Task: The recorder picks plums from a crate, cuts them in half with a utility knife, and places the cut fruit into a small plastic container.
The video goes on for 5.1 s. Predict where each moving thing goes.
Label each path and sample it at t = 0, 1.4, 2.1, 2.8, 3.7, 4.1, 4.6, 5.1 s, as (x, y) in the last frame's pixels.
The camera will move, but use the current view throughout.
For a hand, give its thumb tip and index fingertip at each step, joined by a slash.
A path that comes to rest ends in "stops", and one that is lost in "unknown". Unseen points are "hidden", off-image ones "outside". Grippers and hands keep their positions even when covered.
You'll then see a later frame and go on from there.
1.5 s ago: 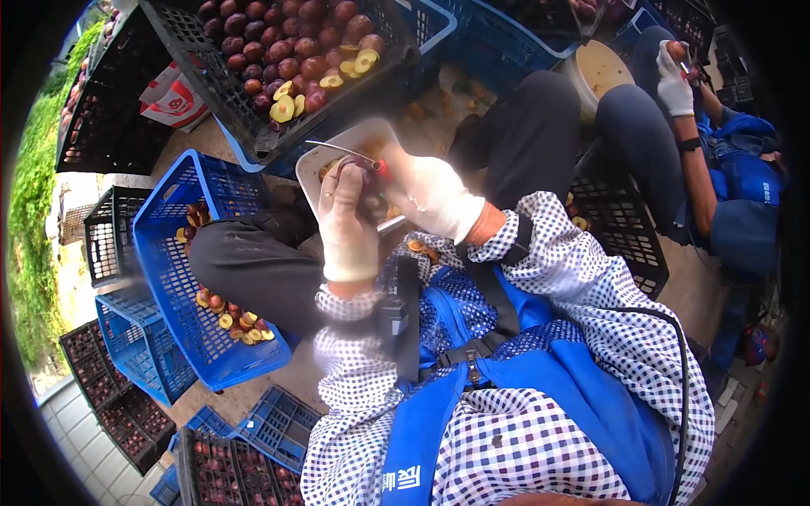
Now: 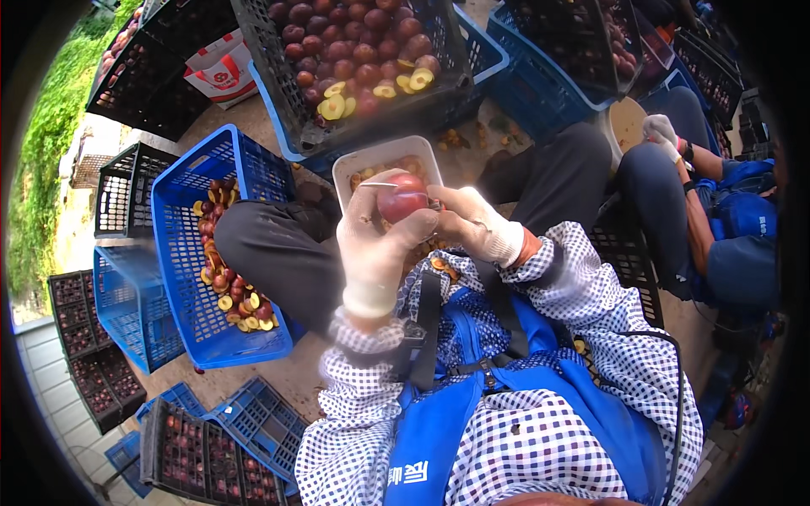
curved knife with red handle: (428, 199) (414, 118) (485, 76) (539, 49) (504, 62) (520, 63) (463, 137) (433, 186)
dark red plum: (402, 197) (403, 154) (404, 197) hidden hidden hidden hidden hidden
red-orange plum: hidden hidden hidden hidden (401, 43) (419, 37) (401, 147) (410, 185)
left hand: (431, 220)/(403, 175) (395, 164)/(395, 129) (380, 170)/(422, 166) (398, 121)/(398, 123) (409, 54)/(397, 27) (399, 25)/(433, 31) (351, 120)/(406, 126) (392, 170)/(409, 180)
right hand: (429, 228)/(420, 205) (397, 137)/(409, 145) (463, 123)/(454, 132) (525, 42)/(513, 54) (498, 61)/(484, 72) (511, 67)/(500, 73) (453, 146)/(451, 151) (416, 202)/(434, 193)

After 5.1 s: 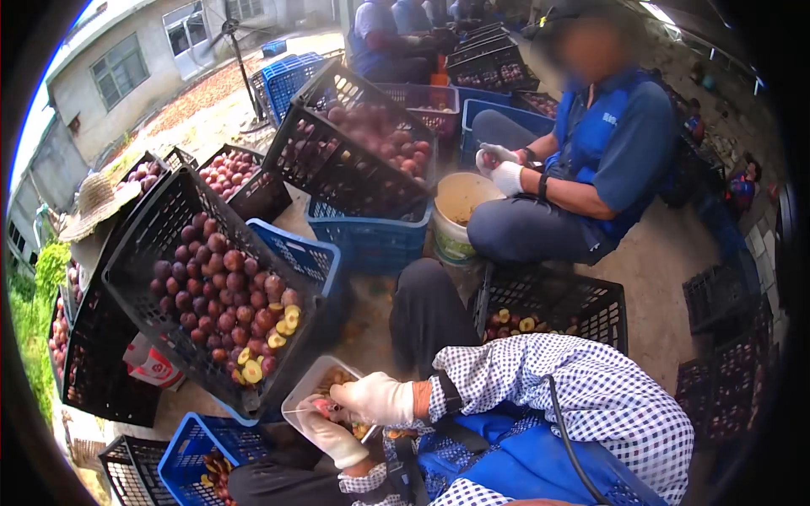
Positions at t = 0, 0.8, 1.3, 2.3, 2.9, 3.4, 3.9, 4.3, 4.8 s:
curved knife with red handle: (339, 397) (335, 407) (340, 409) (346, 399) (301, 370) (306, 382) (300, 373) (315, 413) (249, 370)
red-orange plum: (324, 407) (300, 415) (314, 414) (320, 425) (307, 409) (308, 404) (321, 405) (294, 403) (265, 400)
left hand: (304, 407)/(322, 404) (277, 431)/(292, 392) (299, 424)/(304, 397) (341, 433)/(313, 407) (320, 424)/(284, 379) (315, 411)/(293, 388) (290, 394)/(306, 376) (305, 399)/(328, 381) (291, 403)/(308, 383)
right hand: (336, 415)/(344, 401) (340, 421)/(343, 408) (340, 422)/(352, 410) (382, 425)/(348, 413) (303, 386)/(303, 383) (296, 397)/(317, 400) (294, 387)/(311, 392) (307, 416)/(308, 406) (236, 376)/(243, 383)

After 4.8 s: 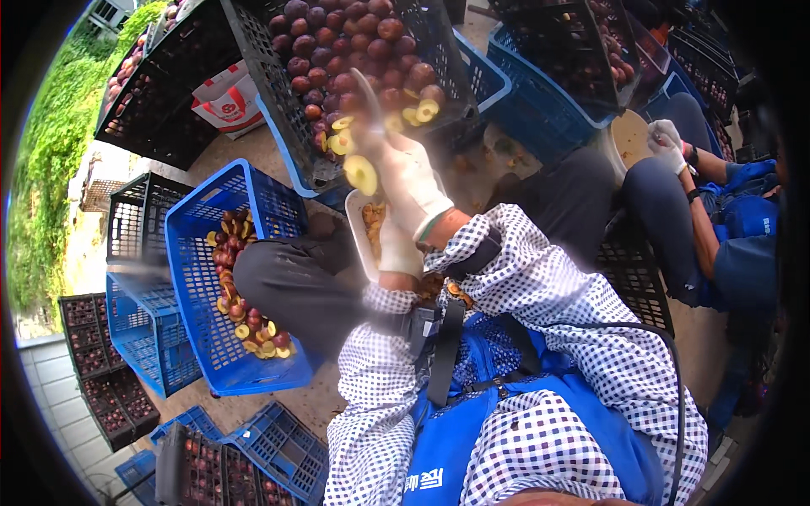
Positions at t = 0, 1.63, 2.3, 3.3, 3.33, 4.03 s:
curved knife with red handle: (377, 129) (543, 51) (519, 74) (481, 116) (482, 123) (529, 152)
left hand: (385, 194)/(412, 185) (338, 69)/(338, 64) (361, 100)/(350, 90) (446, 122)/(444, 111) (440, 129)/(443, 121) (422, 177)/(463, 188)
right hand: (359, 126)/(353, 142) (522, 42)/(509, 50) (501, 68)/(493, 79) (469, 113)/(468, 121) (465, 121)/(462, 129) (510, 170)/(512, 167)

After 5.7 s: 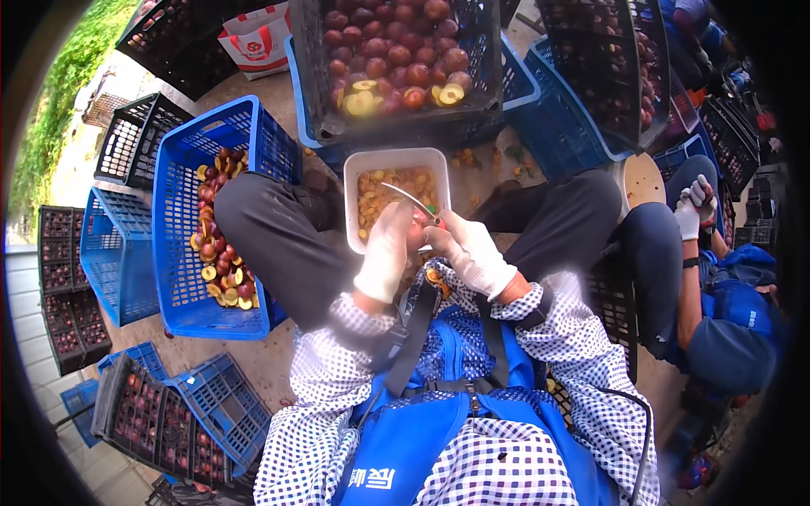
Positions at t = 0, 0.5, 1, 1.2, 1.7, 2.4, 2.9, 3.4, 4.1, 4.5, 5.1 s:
curved knife with red handle: (433, 219) (447, 221) (440, 229) (434, 220) (426, 186) (426, 193) (538, 152) (452, 141) (461, 153) (475, 142) (358, 81)
red-yellow plum: (413, 230) (390, 196) (406, 205) (405, 197) (417, 201) (418, 202) (373, 201) (426, 190) (428, 197) (429, 200) hidden
left hand: (411, 209)/(422, 214) (358, 202)/(412, 170) (382, 206)/(412, 176) (405, 207)/(418, 175) (436, 219)/(432, 183) (442, 233)/(431, 183) (387, 233)/(396, 168) (435, 182)/(423, 153) (437, 171)/(447, 162) (406, 167)/(442, 172) (380, 106)/(387, 104)
right hand: (424, 230)/(428, 231) (444, 238)/(443, 236) (428, 241)/(433, 232) (416, 233)/(415, 210) (430, 231)/(417, 203) (431, 228)/(411, 205) (533, 163)/(527, 181) (436, 153)/(422, 154) (435, 157)/(436, 162) (448, 142)/(447, 152) (337, 87)/(336, 111)

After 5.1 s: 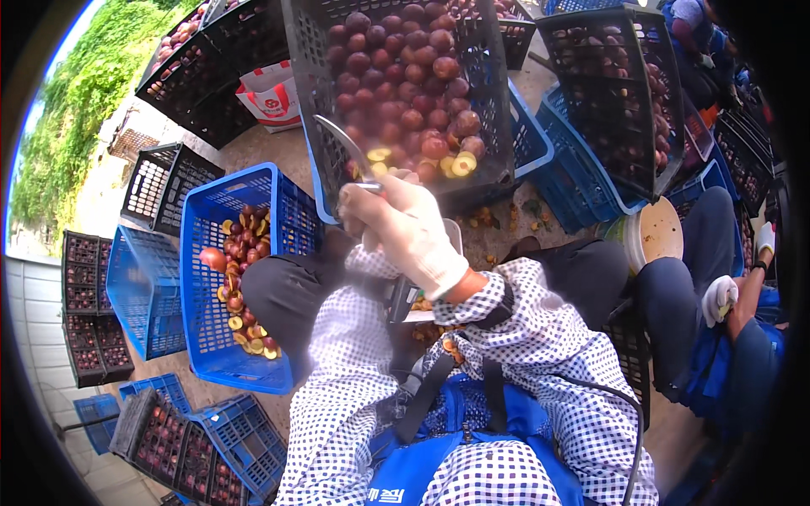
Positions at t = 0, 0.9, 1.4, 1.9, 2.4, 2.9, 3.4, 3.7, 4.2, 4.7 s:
curved knife with red handle: (368, 182) (537, 163) (461, 272) (448, 290) (462, 302) (449, 298) (463, 293) (472, 301) (458, 310) (441, 328)
pinkish-red plum: hidden (415, 142) (432, 263) (426, 289) (411, 283) (427, 291) (444, 294) (438, 296) (439, 317) (439, 333)
left hand: (397, 181)/(405, 175) (388, 117)/(432, 120) (395, 233)/(443, 241) (409, 262)/(433, 271) (377, 286)/(421, 257) (436, 308)/(432, 267) (459, 325)/(455, 277) (449, 324)/(437, 273) (456, 356)/(451, 298) (445, 368)/(455, 300)
right hand: (348, 192)/(350, 209) (535, 164)/(513, 164) (446, 287)/(455, 277) (433, 302)/(448, 297) (454, 316)/(462, 308) (446, 316)/(454, 302) (459, 315)/(448, 290) (472, 337)/(461, 320) (455, 335)/(447, 312) (438, 346)/(418, 335)

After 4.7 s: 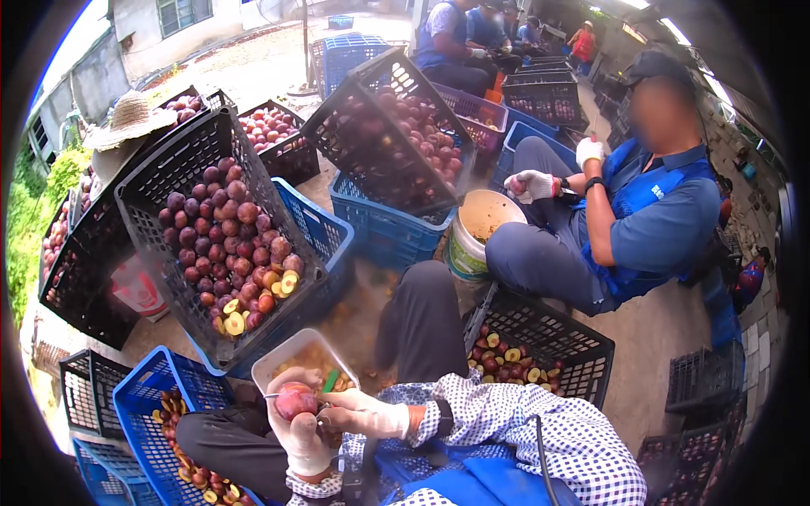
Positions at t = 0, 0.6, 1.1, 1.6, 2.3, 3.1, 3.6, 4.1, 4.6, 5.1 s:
curved knife with red handle: (321, 405) (305, 375) (366, 327) (301, 332) (308, 328) (195, 362) (345, 236) (328, 247) (306, 336) (330, 377)
pinkish-red plum: (296, 401) (316, 384) (248, 404) (300, 370) (305, 365) hidden hidden hidden hidden hidden
reddish plum: hidden hidden hidden hidden hidden hidden hidden (244, 266) (289, 348) (318, 387)
left hand: (305, 418)/(302, 377) (335, 389)/(320, 370) (250, 412)/(255, 383) (295, 374)/(283, 346) (278, 354)/(296, 347) (270, 356)/(280, 346) (252, 269)/(233, 273) (223, 262)/(243, 249) (254, 332)/(295, 325) (297, 361)/(321, 367)
right hand: (323, 417)/(314, 420) (336, 399)/(321, 397) (366, 341)/(373, 337) (290, 357)/(293, 349) (294, 340)/(302, 347) (189, 390)/(193, 390) (326, 246)/(326, 254) (321, 254)/(319, 260) (303, 351)/(316, 347) (324, 387)/(328, 378)

